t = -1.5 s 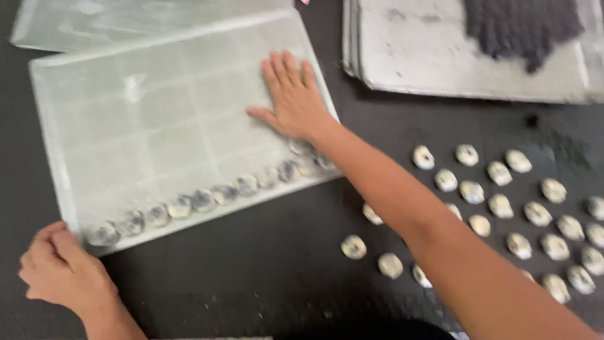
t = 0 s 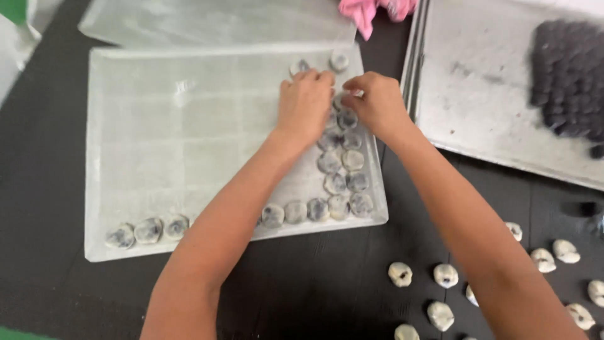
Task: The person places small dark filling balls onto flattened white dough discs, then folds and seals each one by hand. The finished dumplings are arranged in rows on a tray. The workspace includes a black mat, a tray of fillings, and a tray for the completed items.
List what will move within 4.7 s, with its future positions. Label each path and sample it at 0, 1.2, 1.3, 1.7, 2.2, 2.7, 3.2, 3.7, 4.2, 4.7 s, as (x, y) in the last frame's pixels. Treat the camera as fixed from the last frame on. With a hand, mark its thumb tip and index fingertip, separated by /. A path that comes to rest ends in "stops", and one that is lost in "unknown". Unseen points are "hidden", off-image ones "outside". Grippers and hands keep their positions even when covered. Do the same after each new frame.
white dumpling with dark filling: (301, 68) (326, 82) stops
white dumpling with dark filling: (339, 61) (340, 82) stops
white dumpling with dark filling: (400, 274) (400, 274) (400, 274) (400, 274) (400, 274) (409, 294) (318, 59) (323, 61) (318, 62) (314, 64)
white dumpling with dark filling: hidden hidden hidden hidden hidden (474, 243) (338, 54) (337, 57) hidden hidden
left hand: (331, 90)/(328, 86) (328, 72)/(322, 69) (322, 73)/(322, 72) (325, 76)/(322, 62) (372, 147)/(377, 147) (416, 299)/(407, 296) (302, 57)/(309, 44) (325, 63)/(325, 47) (313, 43)/(317, 38) (289, 152)/(292, 127)
right hand: (345, 98)/(345, 86) (339, 79)/(344, 71) (345, 80)/(342, 68) (333, 94)/(342, 64) (359, 118)/(364, 83) (460, 242)/(471, 234) (345, 48)/(342, 45) (344, 60)/(336, 41) (316, 75)/(332, 42) (298, 107)/(320, 61)

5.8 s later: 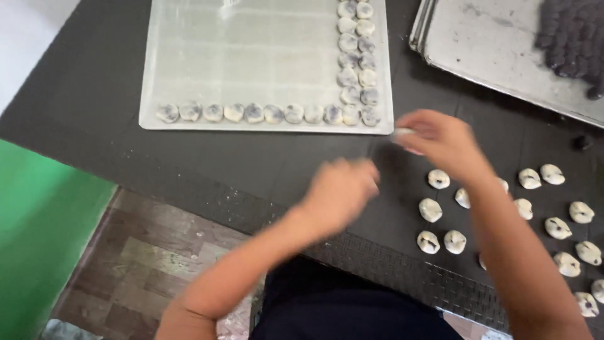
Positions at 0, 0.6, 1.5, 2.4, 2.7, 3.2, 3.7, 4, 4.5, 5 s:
white dumpling with dark filling: (297, 90) (297, 90) (297, 90) (297, 90) (297, 90) (297, 90) (297, 90) (297, 90) (314, 96) (315, 93)
white dumpling with dark filling: (404, 135) (327, 81) (327, 81) (327, 81) (327, 81) (327, 81) (327, 81) (327, 82) (330, 94) (327, 95)
left hand: (376, 187)/(369, 183) (299, 113)/(299, 95) (130, 98)/(123, 82) (103, 107)/(106, 95) (102, 107)/(102, 96) (98, 110)/(100, 92) (113, 104)/(111, 89) (267, 84)/(278, 62) (313, 86)/(307, 85) (319, 96)/(313, 78)
right hand: (399, 144)/(400, 124) (332, 126)/(326, 99) (264, 155)/(280, 101) (191, 163)/(198, 104) (194, 117)/(189, 92) (141, 151)/(147, 95) (218, 99)/(210, 76) (323, 83)/(320, 77) (329, 87)/(329, 84) (316, 103)/(325, 69)

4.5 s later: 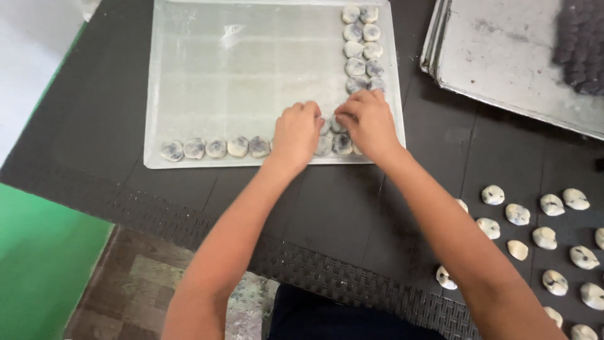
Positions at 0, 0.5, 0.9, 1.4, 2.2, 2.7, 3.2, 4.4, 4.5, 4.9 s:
white dumpling with dark filling: (461, 207) (461, 207) (461, 207) (472, 212) (309, 92) (310, 94) (315, 105) stops
white dumpling with dark filling: (493, 195) (493, 195) (493, 195) (503, 196) (336, 88) (333, 90) (334, 106) stops
left hand: (321, 119)/(315, 117) (328, 127)/(321, 111) (318, 106)/(321, 90) (470, 213)/(472, 206) (328, 128)/(324, 115) (308, 92)/(306, 85) (316, 102)/(305, 98) (336, 103)/(343, 80) (400, 160)/(407, 149) (459, 247)/(462, 237)
right hand: (338, 118)/(339, 115) (326, 138)/(334, 103) (306, 156)/(320, 119) (494, 199)/(505, 188) (330, 143)/(331, 114) (331, 86)/(330, 72) (337, 100)/(341, 94) (322, 140)/(338, 103) (403, 151)/(393, 128) (488, 239)/(498, 217)

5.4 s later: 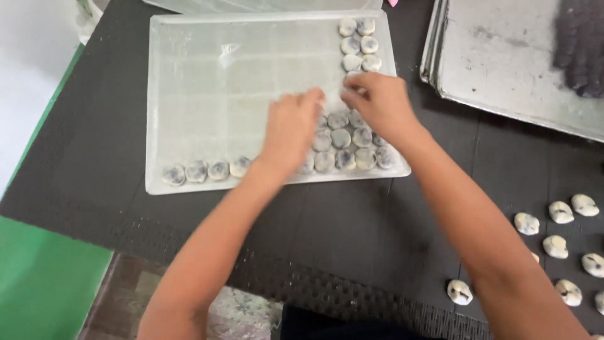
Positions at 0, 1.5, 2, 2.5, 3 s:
white dumpling with dark filling: (350, 95) (335, 100) (332, 98) hidden hidden
left hand: (317, 106)/(321, 99) (316, 89)/(314, 86) (318, 106)/(326, 84) (294, 92)/(298, 68) (299, 95)/(296, 78)
right hand: (342, 95)/(346, 86) (332, 95)/(334, 88) (326, 111)/(328, 89) (298, 132)/(313, 92) (314, 132)/(335, 93)

